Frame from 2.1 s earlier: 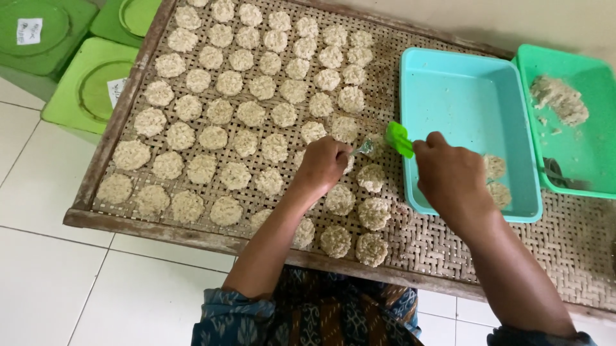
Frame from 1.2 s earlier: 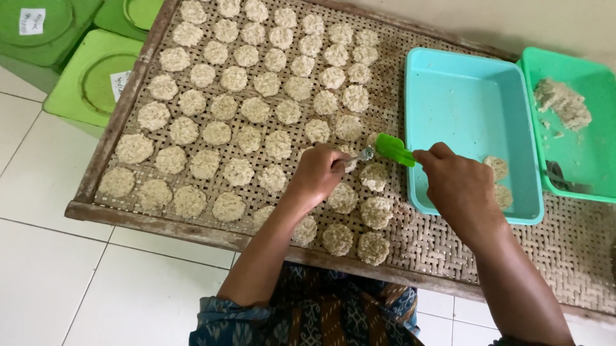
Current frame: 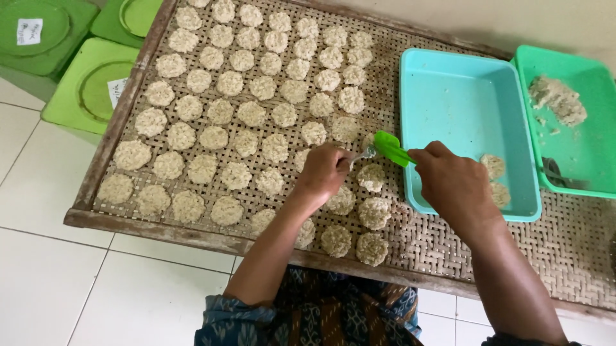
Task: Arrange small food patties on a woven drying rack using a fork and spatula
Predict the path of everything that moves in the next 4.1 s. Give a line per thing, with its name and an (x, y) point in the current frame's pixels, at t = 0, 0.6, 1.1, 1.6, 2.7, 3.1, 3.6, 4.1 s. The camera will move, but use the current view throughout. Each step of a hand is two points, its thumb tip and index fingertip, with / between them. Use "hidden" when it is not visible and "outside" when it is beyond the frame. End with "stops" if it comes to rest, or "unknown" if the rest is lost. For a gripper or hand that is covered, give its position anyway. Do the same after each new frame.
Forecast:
small metal fork: (361, 156) (355, 152) (422, 164) (452, 195) (453, 194) (466, 199) stops
green plastic spatula: (395, 150) (397, 145) (560, 187) (535, 194) (541, 197) (552, 213) (529, 189) (521, 183)
left hand: (346, 164)/(352, 159) (344, 169)/(346, 163) (398, 176)/(408, 170) (432, 201)/(440, 197) (435, 199)/(444, 196) (449, 201)/(457, 199) (446, 203)/(453, 200) (447, 205)/(457, 199)
right hand: (426, 167)/(414, 159) (426, 163)/(412, 152) (610, 213)/(601, 203) (580, 217)/(562, 207) (599, 214)/(578, 208) (595, 222)/(575, 213) (568, 190)/(557, 182) (565, 181)/(546, 165)

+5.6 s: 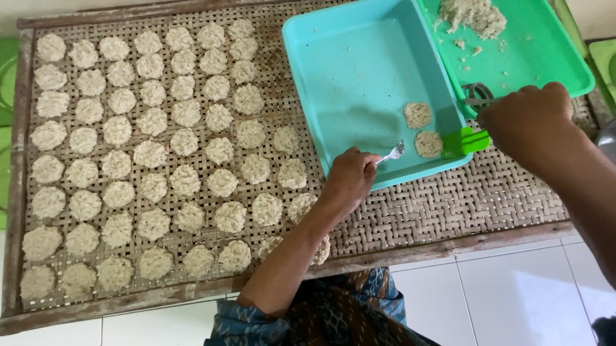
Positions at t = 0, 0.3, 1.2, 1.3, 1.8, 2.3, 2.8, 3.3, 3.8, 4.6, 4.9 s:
small metal fork: (390, 156) (390, 155) (272, 126) (223, 129) (224, 129) (252, 123) (249, 127) (240, 128) (240, 124) (249, 128) (248, 129)
green plastic spatula: (468, 142) (464, 146) (416, 93) (345, 89) (288, 93) (281, 100) (270, 78) (274, 88) (275, 107) (273, 105) (276, 95)
round beige patty: (428, 144) (427, 144) (358, 94) (287, 102) (244, 112) (238, 114) (221, 120) stops
left hand: (371, 166)/(379, 158) (371, 167)/(379, 159) (260, 149)/(267, 138) (210, 157)/(215, 140) (213, 152)/(220, 138) (241, 140)/(251, 128) (238, 140)/(252, 134) (232, 147)/(241, 137) (227, 148)/(234, 135) (240, 148)/(247, 137) (242, 150)/(249, 139)
right hand: (515, 129)/(513, 134) (509, 132)/(512, 136) (457, 102)/(444, 81) (380, 87)/(369, 72) (308, 78)/(303, 75) (305, 80)/(309, 81) (303, 62)/(302, 68) (317, 89)/(307, 86) (311, 97)/(291, 95) (303, 108)/(295, 105) (310, 103)/(300, 98)

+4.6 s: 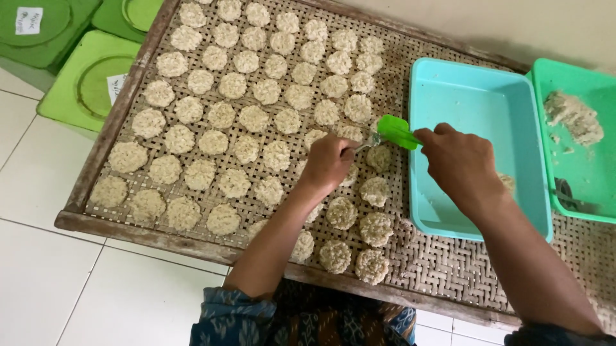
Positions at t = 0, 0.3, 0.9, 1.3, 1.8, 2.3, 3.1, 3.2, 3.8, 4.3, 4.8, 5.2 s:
small metal fork: (368, 143) (367, 143) (367, 135) (372, 132) (358, 134) (362, 142) (370, 139) (371, 136) (373, 133) (430, 141) (472, 188) (470, 191)
green plastic spatula: (400, 133) (405, 126) (406, 125) (407, 121) (403, 132) (401, 132) (403, 132) (405, 136) (415, 123) (551, 162) (531, 203) (536, 182)
left hand: (352, 157)/(359, 150) (354, 159)/(361, 152) (355, 147)/(360, 142) (358, 144)/(363, 141) (346, 149)/(351, 146) (349, 154)/(354, 150) (357, 149)/(363, 144) (359, 148)/(364, 144) (361, 142)/(367, 140) (406, 156)/(416, 148) (453, 195)/(460, 191) (451, 197)/(459, 192)
right hand: (429, 147)/(420, 141) (436, 145)/(426, 136) (446, 148)/(432, 139) (450, 150)/(432, 138) (435, 151)/(426, 142) (433, 147)/(423, 139) (430, 151)/(423, 142) (433, 154)/(426, 145) (446, 147)/(435, 136) (592, 191)/(590, 181) (565, 227)/(554, 219) (570, 207)/(557, 191)

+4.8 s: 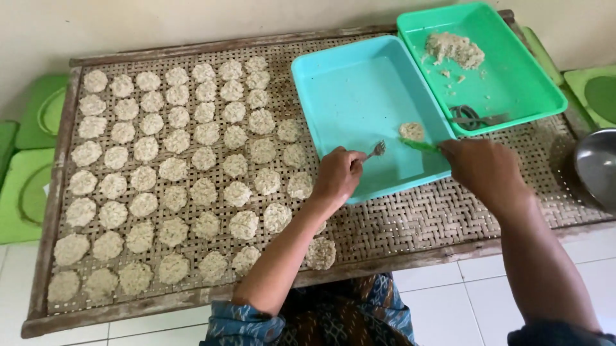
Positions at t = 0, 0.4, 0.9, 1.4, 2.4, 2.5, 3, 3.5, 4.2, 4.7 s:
small metal fork: (373, 152) (374, 155) (371, 154) (370, 154) (374, 153) (372, 153) (371, 152) (372, 151) (388, 128) (392, 127)
green plastic spatula: (422, 145) (418, 125) (426, 132) (431, 129) (433, 131) (445, 133) (428, 124) (423, 119) (433, 156) (428, 145)
left hand: (360, 165)/(366, 159) (361, 167)/(367, 160) (358, 165)/(365, 160) (358, 165)/(365, 159) (362, 167)/(367, 158) (360, 164)/(366, 157) (360, 164)/(365, 158) (359, 164)/(364, 156) (378, 136)/(383, 135) (380, 139)/(386, 133)
right hand: (453, 154)/(446, 150) (452, 135)/(438, 125) (453, 136)/(462, 142) (459, 133)/(455, 133) (453, 136)/(457, 149) (467, 136)/(473, 159) (460, 129)/(447, 128) (446, 123)/(446, 120) (461, 173)/(452, 163) (455, 165)/(449, 156)

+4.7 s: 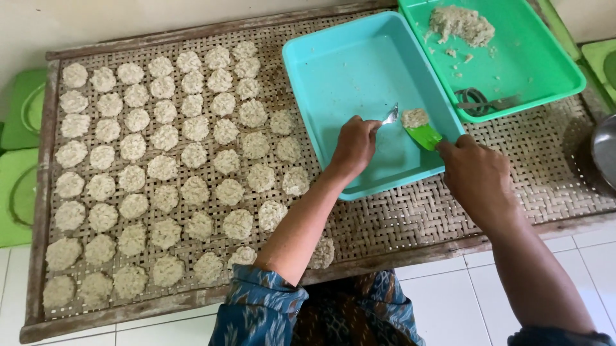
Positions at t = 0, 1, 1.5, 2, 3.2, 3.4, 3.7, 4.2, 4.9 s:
small metal fork: (388, 118) (213, 105) (219, 110) (245, 112) (248, 109) (252, 105) (250, 106) (246, 108) (252, 103)
green plastic spatula: (426, 137) (285, 96) (268, 86) (266, 97) (258, 84) (264, 89) (260, 97) (261, 102) (259, 89)
round beige patty: (415, 118) (261, 98) (254, 95) (256, 99) stops
left hand: (375, 131)/(382, 125) (205, 133)/(210, 119) (211, 129)/(219, 119) (237, 128)/(247, 118) (245, 124)/(252, 116) (244, 120)/(252, 112) (244, 123)/(252, 115) (240, 123)/(247, 117) (247, 119)/(255, 112)
right hand: (455, 159)/(449, 148) (317, 94)/(305, 80) (289, 74)/(285, 69) (287, 86)/(285, 83) (298, 91)/(285, 85) (299, 95)/(288, 88) (290, 101)/(282, 97) (291, 106)/(281, 103) (285, 93)/(277, 90)

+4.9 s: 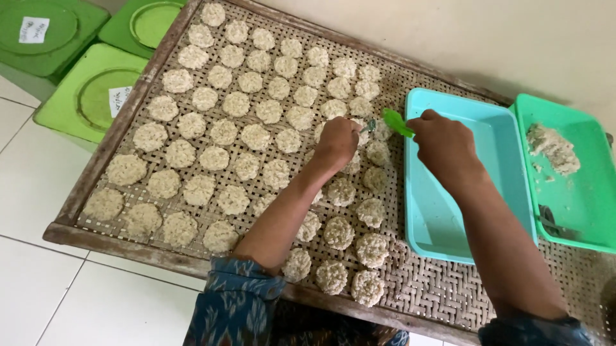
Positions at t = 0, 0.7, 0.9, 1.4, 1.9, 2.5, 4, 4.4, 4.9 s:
small metal fork: (368, 127) (363, 120) (362, 121) (367, 132) (369, 137) (372, 140) (368, 123) (371, 125) (401, 162)
green plastic spatula: (398, 123) (401, 120) (394, 129) (399, 127) (404, 126) (399, 119) (402, 124) (414, 120) (447, 173)
left hand: (357, 138)/(364, 135) (352, 131)/(359, 127) (353, 133)/(361, 131) (355, 139)/(361, 139) (359, 141)/(365, 139) (362, 146)/(367, 144) (359, 135)/(366, 134) (358, 138)/(365, 134) (384, 175)/(388, 170)
right hand: (422, 138)/(413, 131) (424, 135)/(417, 128) (417, 141)/(409, 132) (428, 139)/(415, 133) (433, 140)/(420, 138) (426, 130)/(420, 131) (422, 136)/(417, 129) (433, 141)/(433, 123) (450, 213)/(468, 191)

